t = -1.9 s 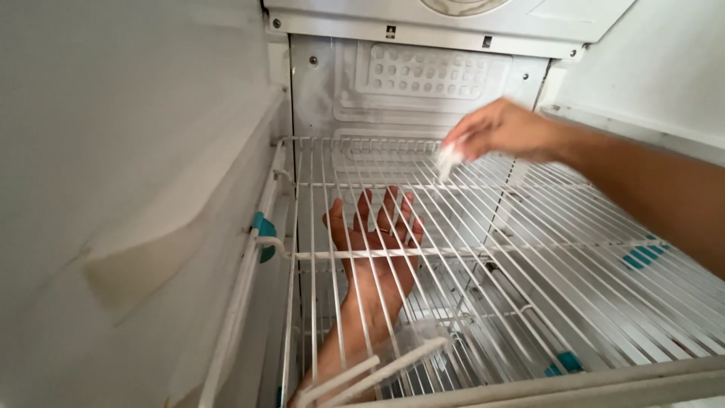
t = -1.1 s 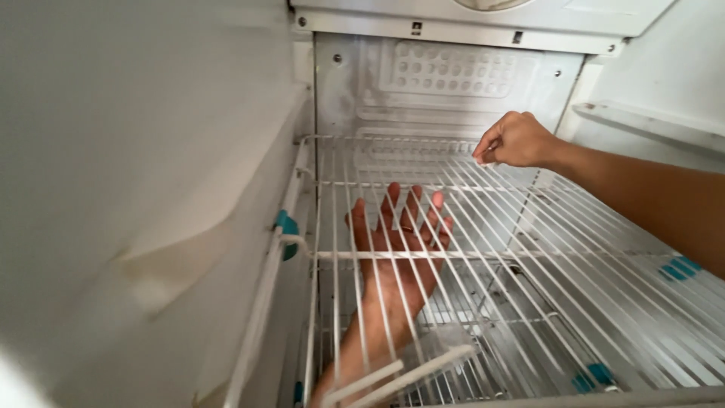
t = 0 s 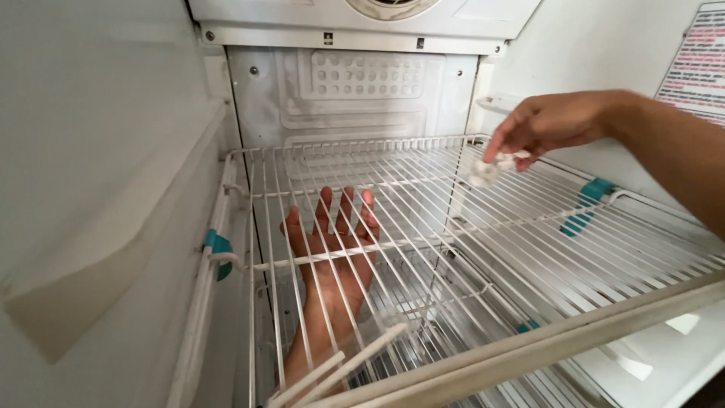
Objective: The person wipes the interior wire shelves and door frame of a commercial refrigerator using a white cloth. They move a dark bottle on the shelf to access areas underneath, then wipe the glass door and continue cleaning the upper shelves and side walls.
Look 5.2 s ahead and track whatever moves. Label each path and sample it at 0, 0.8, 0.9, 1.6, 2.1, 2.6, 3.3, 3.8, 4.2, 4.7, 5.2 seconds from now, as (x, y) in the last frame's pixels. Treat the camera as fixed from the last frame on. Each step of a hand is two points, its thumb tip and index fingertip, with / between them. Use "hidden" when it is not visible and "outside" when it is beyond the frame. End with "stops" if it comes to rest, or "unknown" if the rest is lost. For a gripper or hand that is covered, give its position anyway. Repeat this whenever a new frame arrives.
crumpled white cloth: (493, 169) (599, 226) (606, 224) (601, 231) (605, 233) (569, 236) (541, 232) (503, 236) (434, 251) (397, 245) (418, 206)
left hand: (294, 207)/(329, 192) (340, 219)/(370, 205) (344, 220)/(374, 205) (366, 232)/(392, 219) (340, 242)/(370, 226) (346, 235)/(374, 222) (289, 239)/(323, 226) (263, 239)/(300, 225) (258, 240)/(296, 226) (206, 229)/(251, 216) (181, 207)/(229, 198)
right hand: (495, 151)/(488, 166) (599, 245)/(593, 227) (606, 235)/(599, 224) (610, 232)/(607, 222) (615, 234)/(614, 232) (564, 245)/(567, 229) (550, 226)/(551, 217) (492, 237)/(501, 227) (437, 254)/(440, 246) (406, 265)/(404, 262) (420, 201)/(427, 197)

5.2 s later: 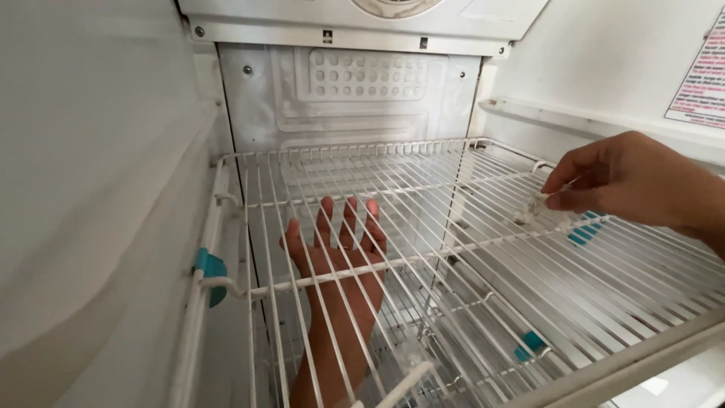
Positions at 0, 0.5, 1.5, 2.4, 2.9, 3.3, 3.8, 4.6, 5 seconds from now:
crumpled white cloth: (540, 209) (523, 230) (615, 215) (595, 226) (601, 229) (595, 221) (383, 226) hidden hidden
left hand: (294, 214)/(330, 202) (281, 221)/(319, 207) (265, 220)/(308, 205) (253, 228)/(299, 213) (258, 237)/(305, 218) (260, 246)/(309, 228) (278, 238)/(324, 222) (279, 227)/(323, 215) (298, 222)/(337, 212)
right hand: (547, 203)/(548, 199) (528, 243)/(535, 243) (612, 226)/(614, 209) (609, 232)/(613, 230) (598, 232)/(574, 212) (605, 220)/(601, 214) (394, 208)/(377, 217) (187, 251)/(191, 239) (198, 288)/(185, 275)

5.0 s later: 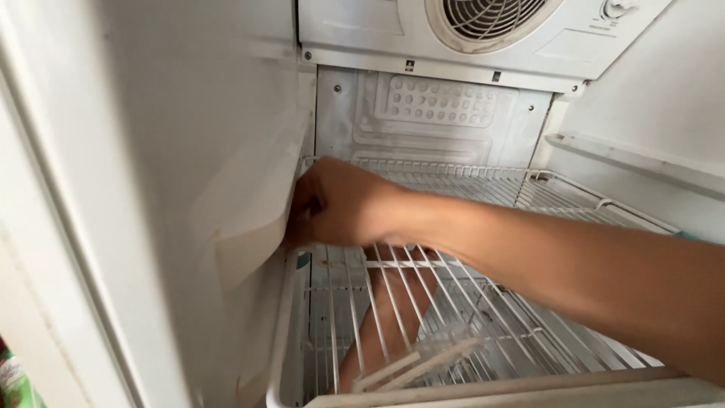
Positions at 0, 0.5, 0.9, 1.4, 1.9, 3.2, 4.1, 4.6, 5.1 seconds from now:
crumpled white cloth: hidden (288, 277) hidden hidden hidden (429, 367) outside outside outside
left hand: (361, 214)/(393, 213) (375, 210)/(403, 210) (372, 225)/(400, 221) (391, 228)/(413, 220) (402, 214)/(424, 210) (445, 280)/(461, 283) outside outside outside
right hand: (290, 241)/(281, 232) (296, 278)/(294, 269) (321, 222)/(315, 216) (336, 198)/(331, 194) (343, 179)/(345, 177) (430, 354)/(400, 340) outside outside outside

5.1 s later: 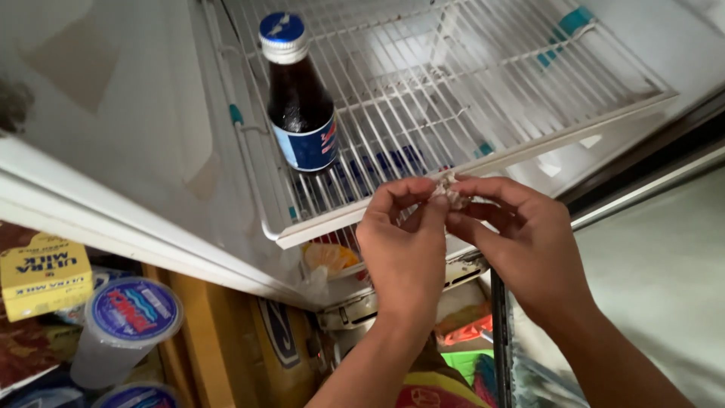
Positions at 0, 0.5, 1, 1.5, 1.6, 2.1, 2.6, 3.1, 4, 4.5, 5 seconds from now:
crumpled white cloth: (450, 193) (328, 140) (188, 192) (191, 169) (198, 171) (106, 104) (145, 185) (210, 220) (480, 103) (506, 145) (466, 90)
left hand: (438, 193)/(432, 186) (328, 177)/(333, 158) (395, 181)/(389, 178) (397, 182)/(391, 175) (397, 182)/(389, 172) (395, 191)/(387, 179) (396, 195)/(388, 179) (394, 193)/(384, 175) (449, 151)/(424, 125) (449, 156)/(426, 129) (455, 157)/(429, 129)
right hand: (457, 217)/(452, 191) (327, 158)/(332, 141) (215, 205)/(209, 208) (215, 175)/(211, 166) (214, 188)/(211, 180) (159, 154)/(159, 142) (163, 178)/(159, 167) (214, 218)/(211, 215) (483, 106)/(488, 94) (517, 150)/(514, 136) (472, 87)/(472, 84)

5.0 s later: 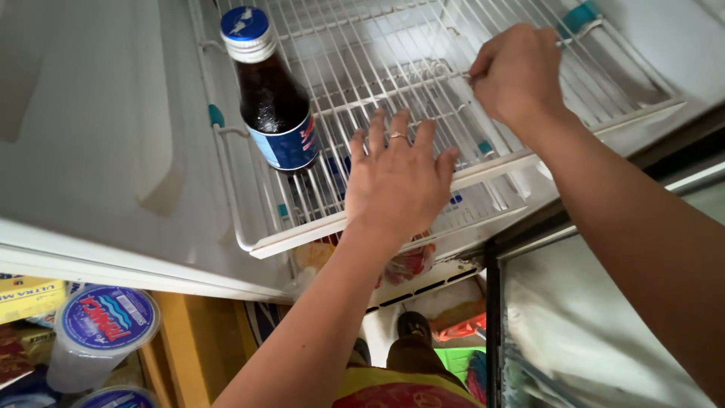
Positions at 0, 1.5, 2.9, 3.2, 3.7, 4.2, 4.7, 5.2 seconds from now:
crumpled white cloth: (468, 77) (552, 117) (572, 70) (568, 66) (555, 58) (543, 50) (542, 57) (542, 63)
left hand: (450, 152)/(424, 120) (558, 94)/(536, 93) (567, 73)/(579, 57) (562, 74)/(571, 63) (580, 106)/(585, 99) (531, 43)/(535, 42) (580, 112)/(584, 108) (535, 50)/(539, 52)
right hand: (475, 73)/(476, 70) (585, 103)/(585, 98) (586, 111)/(584, 132) (582, 114)/(574, 133) (576, 116)/(573, 113) (575, 115)/(570, 127) (607, 117)/(598, 118) (640, 111)/(609, 124)

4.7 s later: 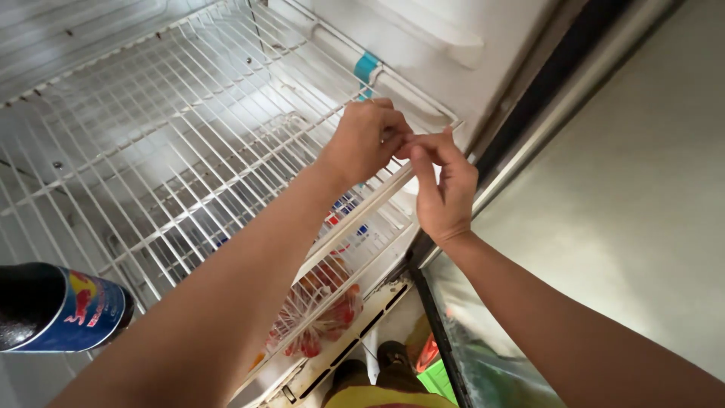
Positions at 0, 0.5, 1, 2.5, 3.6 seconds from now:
crumpled white cloth: (360, 97) (362, 103) hidden (400, 148) (401, 147)
left hand: (403, 141)/(404, 136) (352, 94)/(356, 95) (405, 137)/(404, 134) (401, 162)/(402, 149) (393, 147)/(404, 139)
right hand: (415, 147)/(411, 148) (436, 136)/(421, 150) (437, 133)/(420, 150) (438, 135)/(424, 151) (432, 139)/(418, 151)

